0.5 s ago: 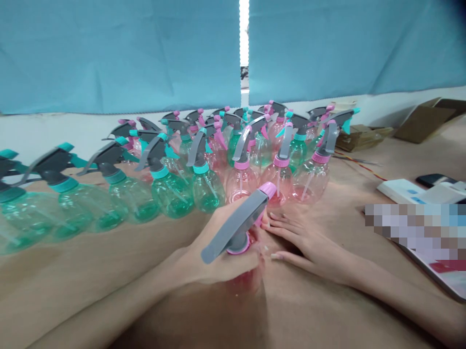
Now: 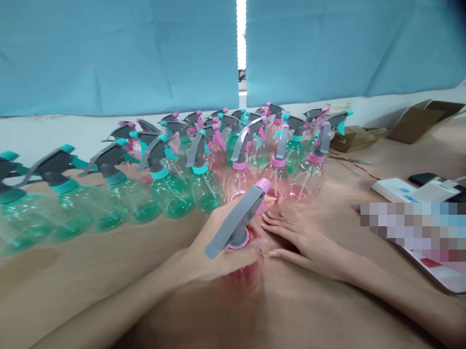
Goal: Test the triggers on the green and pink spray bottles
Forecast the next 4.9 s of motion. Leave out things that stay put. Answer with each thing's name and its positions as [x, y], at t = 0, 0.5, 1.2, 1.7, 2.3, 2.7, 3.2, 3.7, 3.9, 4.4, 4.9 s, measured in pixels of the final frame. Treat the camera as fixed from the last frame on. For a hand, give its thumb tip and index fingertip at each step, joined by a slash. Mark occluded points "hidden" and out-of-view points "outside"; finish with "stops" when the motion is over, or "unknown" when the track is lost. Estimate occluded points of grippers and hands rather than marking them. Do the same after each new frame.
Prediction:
pink spray bottle with grey trigger head: [240, 244] [242, 242] [253, 241] [296, 262] [352, 234] [349, 192] [340, 173] stops
left hand: [262, 245]/[260, 235] [258, 241]/[263, 227] [280, 238]/[277, 216] [356, 289]/[333, 219] [302, 273]/[315, 255] [290, 258]/[310, 258] [288, 258]/[308, 259] [286, 254]/[304, 255] [285, 254]/[303, 253] [289, 257]/[307, 259] [211, 276]/[228, 270]
right hand: [272, 256]/[261, 226] [274, 272]/[262, 229] [269, 311]/[256, 241] [301, 334]/[287, 264] [361, 255]/[357, 219] [355, 202]/[355, 182] [341, 178]/[340, 157] [335, 175]/[336, 157] [339, 176]/[339, 155] [317, 263]/[309, 230] [237, 280]/[232, 244]

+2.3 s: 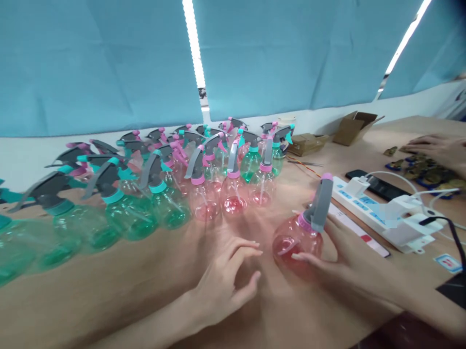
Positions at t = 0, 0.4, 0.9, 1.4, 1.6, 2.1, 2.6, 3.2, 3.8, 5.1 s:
pink spray bottle with grey trigger head: [302, 233] [302, 195] [294, 179] stops
left hand: [255, 277]/[264, 259] [247, 265]/[261, 262] [246, 266]/[260, 263] [245, 261]/[258, 260] [245, 262]/[258, 258] [246, 265]/[261, 263] [173, 298]/[190, 289] outside/[14, 348] outside outside
right hand: [298, 252]/[295, 222] [299, 205]/[300, 187] [289, 185]/[289, 166] [285, 183]/[286, 166] [287, 184]/[287, 165] [273, 265]/[267, 235] [201, 296]/[199, 260] outside/[19, 344] outside outside

